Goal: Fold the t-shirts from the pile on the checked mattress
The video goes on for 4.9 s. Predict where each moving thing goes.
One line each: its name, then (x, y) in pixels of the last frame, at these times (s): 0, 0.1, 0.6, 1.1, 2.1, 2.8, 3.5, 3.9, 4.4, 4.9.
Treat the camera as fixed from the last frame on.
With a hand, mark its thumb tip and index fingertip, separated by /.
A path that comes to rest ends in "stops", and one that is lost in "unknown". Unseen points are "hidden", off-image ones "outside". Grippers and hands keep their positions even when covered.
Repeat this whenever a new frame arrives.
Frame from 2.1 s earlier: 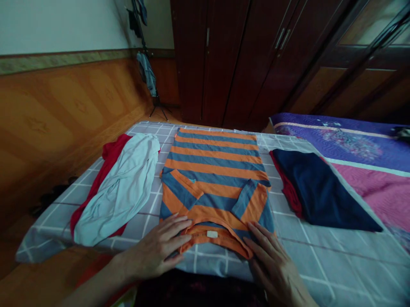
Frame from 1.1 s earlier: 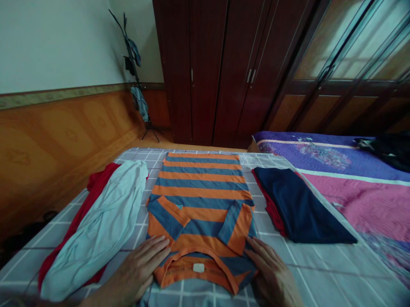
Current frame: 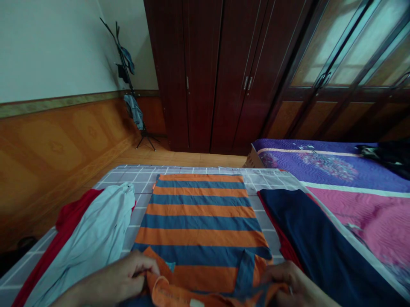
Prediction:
orange and blue striped t-shirt: (201, 239) (201, 231) (201, 208) (200, 207) (201, 204) (200, 227) stops
left hand: (150, 279)/(156, 287) (159, 237)/(163, 242) (174, 181)/(173, 179) (171, 179)/(171, 176) (148, 222)/(160, 224) (196, 227)/(201, 211) (192, 230)/(199, 209) (192, 231)/(200, 208) (184, 209)/(185, 195) (182, 207)/(181, 193)
right hand: (270, 285)/(257, 288) (259, 249)/(248, 252) (229, 181)/(231, 181) (230, 181)/(233, 180) (252, 217)/(247, 221) (200, 227)/(197, 212) (204, 211)/(205, 194) (208, 205)/(212, 191) (204, 214)/(205, 199) (212, 205)/(217, 193)

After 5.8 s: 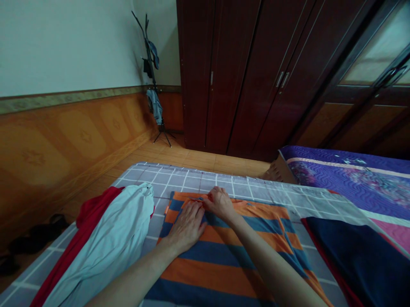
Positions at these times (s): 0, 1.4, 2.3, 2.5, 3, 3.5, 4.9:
left hand: (204, 223)/(207, 209) (203, 223)/(207, 209) (203, 223)/(207, 208) (203, 223)/(206, 208) (203, 223)/(207, 208) (204, 223)/(207, 208) (230, 273)/(238, 248)
right hand: (206, 198)/(209, 198) (256, 202)/(257, 206) (255, 234)/(259, 216) (269, 239)/(267, 224) (275, 214)/(275, 218) (276, 212)/(275, 215) (231, 293)/(230, 255)

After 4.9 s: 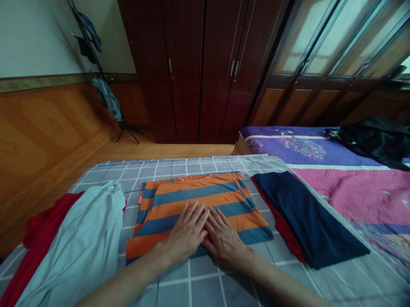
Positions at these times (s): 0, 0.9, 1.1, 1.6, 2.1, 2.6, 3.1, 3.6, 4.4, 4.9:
orange and blue striped t-shirt: (197, 205) (197, 205) (197, 205) (197, 205) (197, 205) (197, 205) hidden hidden (162, 215) (165, 213)
left hand: (203, 228)/(207, 209) (179, 244)/(181, 216) (187, 239)/(189, 213) (189, 226)/(186, 199) (159, 209)/(155, 192) (159, 215)/(161, 200) (148, 206)/(153, 199) (137, 197)/(150, 195) (148, 211)/(149, 190) (143, 216)/(152, 196)
right hand: (204, 240)/(201, 216) (202, 245)/(198, 218) (195, 243)/(193, 215) (215, 220)/(213, 200) (246, 198)/(245, 190) (250, 208)/(258, 213) unknown

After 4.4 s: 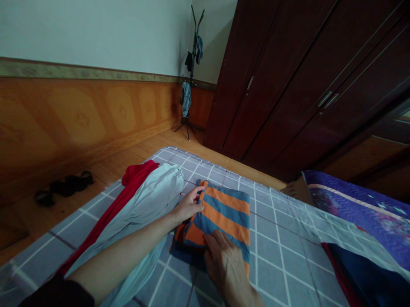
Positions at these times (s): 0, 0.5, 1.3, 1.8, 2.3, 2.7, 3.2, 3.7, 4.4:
orange and blue striped t-shirt: (215, 222) (215, 221) (213, 226) (213, 225) (226, 247) stops
left hand: (203, 210)/(206, 190) (197, 211)/(207, 197) (193, 201)/(200, 194) (197, 202)/(198, 189) (208, 219)/(216, 201) (284, 292)/(299, 278) (271, 253)/(272, 229) (257, 221)/(259, 223) (267, 219)/(261, 212)
right hand: (212, 249)/(204, 247) (206, 254)/(197, 252) (200, 265)/(193, 263) (243, 280)/(230, 272) outside (228, 306)/(220, 290) (217, 304)/(214, 289) outside/(217, 293) outside/(217, 294)

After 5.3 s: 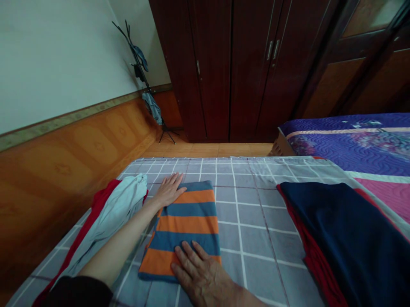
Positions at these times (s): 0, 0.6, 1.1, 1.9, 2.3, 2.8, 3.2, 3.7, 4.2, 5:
left hand: (186, 191)/(186, 177) (158, 214)/(156, 220) (164, 201)/(162, 205) (165, 193)/(164, 195) (158, 219)/(155, 205) (165, 250)/(166, 223) (188, 244)/(191, 215) (171, 236)/(169, 212) (199, 227)/(198, 202) (178, 192)/(179, 184)
right hand: (181, 290)/(172, 268) outside/(169, 266) outside/(170, 267) outside/(168, 266) outside/(169, 267) outside/(171, 272) (172, 301)/(168, 290) (172, 304)/(166, 295) (169, 301)/(162, 292) (191, 283)/(184, 258)

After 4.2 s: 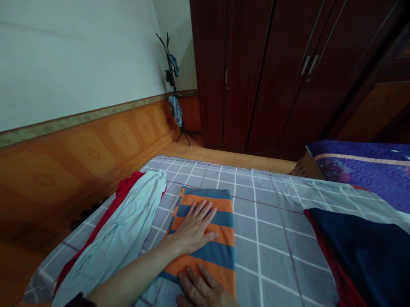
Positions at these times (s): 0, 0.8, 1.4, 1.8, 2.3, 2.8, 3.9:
orange and blue striped t-shirt: (204, 235) (204, 235) (194, 234) (197, 240) (253, 288) outside outside
left hand: (215, 235)/(216, 209) (196, 195)/(197, 187) (199, 197)/(199, 194) unknown
right hand: (181, 303)/(176, 292) (205, 292)/(200, 264) (223, 275)/(227, 257) (224, 290)/(221, 282) outside outside unknown

